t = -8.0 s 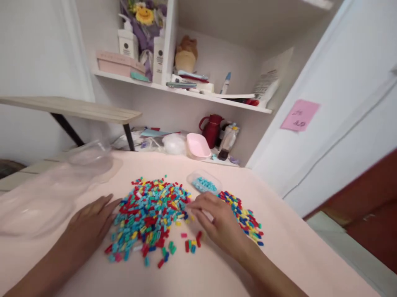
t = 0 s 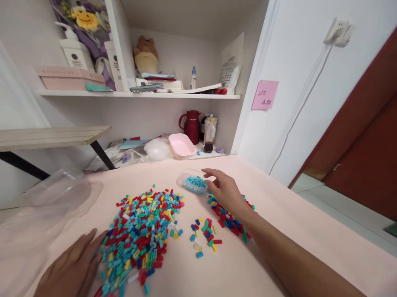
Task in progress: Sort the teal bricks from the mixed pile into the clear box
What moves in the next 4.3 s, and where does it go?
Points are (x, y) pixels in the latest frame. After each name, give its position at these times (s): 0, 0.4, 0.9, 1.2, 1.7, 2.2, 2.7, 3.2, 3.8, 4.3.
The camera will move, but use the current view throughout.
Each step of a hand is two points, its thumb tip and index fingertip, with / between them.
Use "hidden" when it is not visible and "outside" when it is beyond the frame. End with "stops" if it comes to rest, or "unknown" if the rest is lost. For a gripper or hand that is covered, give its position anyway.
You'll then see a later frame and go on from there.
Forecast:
teal brick: hidden hidden hidden hidden (173, 224) (174, 221) (198, 184) hidden hidden hidden
left hand: (93, 256)/(103, 237) (96, 257)/(105, 236) (98, 257)/(105, 236) (95, 254)/(104, 235) (94, 251)/(105, 235) (93, 251)/(105, 233) (92, 252)/(105, 235) (92, 252)/(105, 236) (92, 249)/(104, 233) (93, 248)/(105, 234)
right hand: (208, 182)/(202, 173) (186, 223)/(173, 226) (185, 230)/(176, 234) (187, 244)/(178, 246) (192, 228)/(180, 238) (177, 224)/(176, 222) (196, 187)/(196, 185) (195, 202)/(188, 203) (208, 233)/(198, 234) (175, 246)/(169, 238)

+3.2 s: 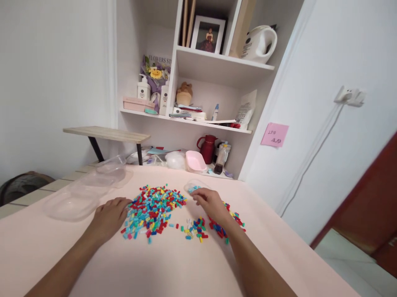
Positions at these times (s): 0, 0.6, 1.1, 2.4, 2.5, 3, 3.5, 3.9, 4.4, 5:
teal brick: hidden hidden hidden hidden hidden hidden hidden (174, 224) (200, 190) (205, 186)
right hand: (196, 198)/(191, 198) (200, 224)/(193, 221) (175, 223)/(172, 218) (215, 181)/(213, 179) (217, 181)/(215, 179) (162, 231)/(150, 228) (184, 215)/(172, 219) (175, 227)/(172, 231) (199, 189)/(201, 195) (206, 185)/(204, 187)

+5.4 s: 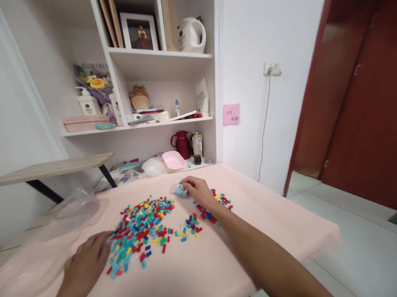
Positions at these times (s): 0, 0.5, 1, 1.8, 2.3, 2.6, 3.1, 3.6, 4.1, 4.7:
teal brick: hidden hidden hidden (164, 229) (166, 228) (177, 196) hidden hidden hidden hidden
teal brick: hidden hidden hidden (145, 265) (145, 265) (145, 265) (145, 265) (147, 266) (161, 236) hidden
right hand: (185, 187)/(179, 188) (168, 227)/(157, 229) (176, 223)/(169, 229) (168, 230)/(163, 231) (167, 234)/(166, 233) (177, 200)/(174, 200) (175, 204)/(170, 205) (152, 264)/(141, 266) (160, 234)/(158, 235) (191, 182)/(188, 175)

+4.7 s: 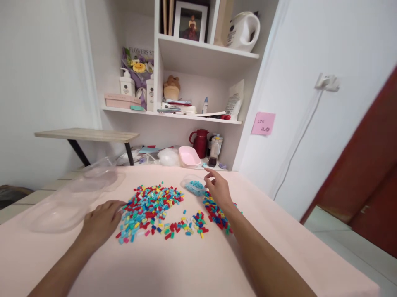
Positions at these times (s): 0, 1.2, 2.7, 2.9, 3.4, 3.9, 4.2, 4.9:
teal brick: hidden hidden (172, 208) (170, 209) (191, 184) hidden hidden hidden
right hand: (206, 179)/(203, 171) (177, 222)/(171, 220) (182, 210)/(171, 208) (177, 215)/(170, 212) (191, 189)/(187, 185) (200, 181)/(194, 179) (176, 208)/(167, 207) (177, 212)/(173, 213)

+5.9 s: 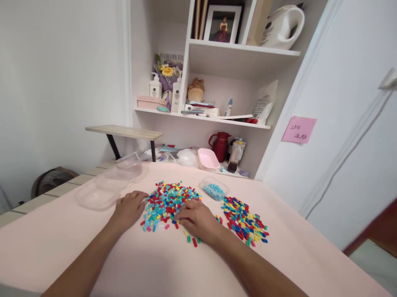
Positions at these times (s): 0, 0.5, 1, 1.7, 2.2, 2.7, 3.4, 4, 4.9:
teal brick: (176, 219) (182, 218) (216, 186) hidden hidden hidden hidden hidden hidden
right hand: (181, 220)/(174, 221) (188, 219)/(180, 219) (213, 190)/(209, 188) (205, 200)/(198, 198) (192, 214)/(182, 215) (194, 214)/(184, 215) (194, 216)/(187, 216) (188, 217)/(177, 214) (231, 181)/(227, 179)

